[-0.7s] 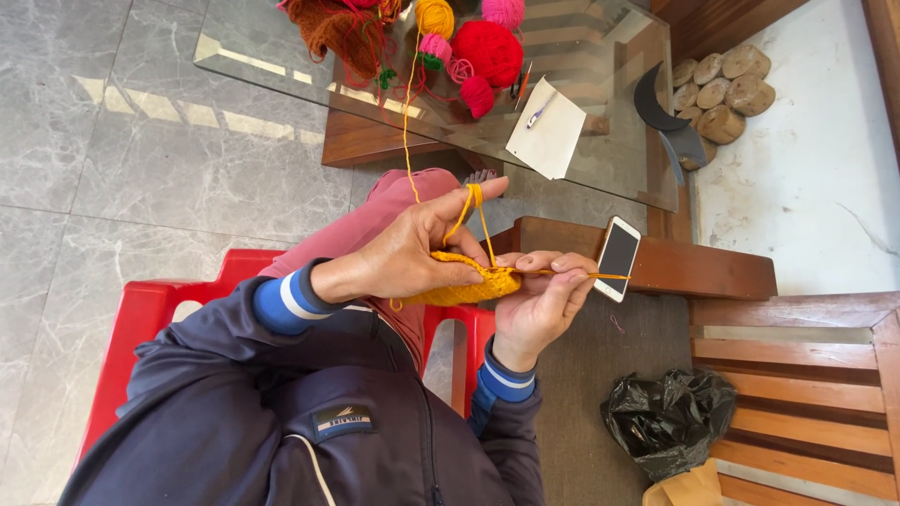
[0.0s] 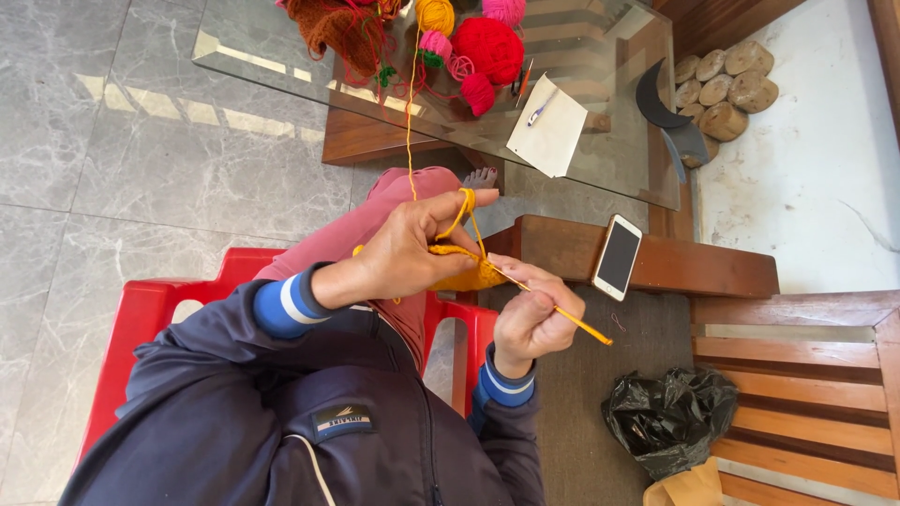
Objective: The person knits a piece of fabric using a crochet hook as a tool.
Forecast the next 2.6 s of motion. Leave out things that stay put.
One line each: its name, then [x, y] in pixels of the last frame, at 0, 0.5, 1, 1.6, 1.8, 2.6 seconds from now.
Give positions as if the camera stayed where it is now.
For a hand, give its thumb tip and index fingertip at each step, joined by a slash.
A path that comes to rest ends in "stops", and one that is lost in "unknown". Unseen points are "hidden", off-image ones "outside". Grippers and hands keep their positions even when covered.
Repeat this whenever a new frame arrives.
yellow crocheted fabric: [464, 274] [441, 297] [450, 285] [456, 280] [448, 291] [469, 292]
orange crochet hook: [553, 306] [522, 312] [564, 298] [528, 296] [552, 302] [556, 296]
left hand: [475, 266]/[498, 194] [474, 269]/[491, 192] [476, 265]/[497, 191] [488, 263]/[493, 175] [483, 258]/[493, 175] [493, 276]/[506, 203]
right hand: [551, 305]/[535, 289] [501, 304]/[504, 280] [578, 308]/[556, 293] [507, 285]/[507, 259] [550, 303]/[532, 279] [553, 289]/[534, 278]

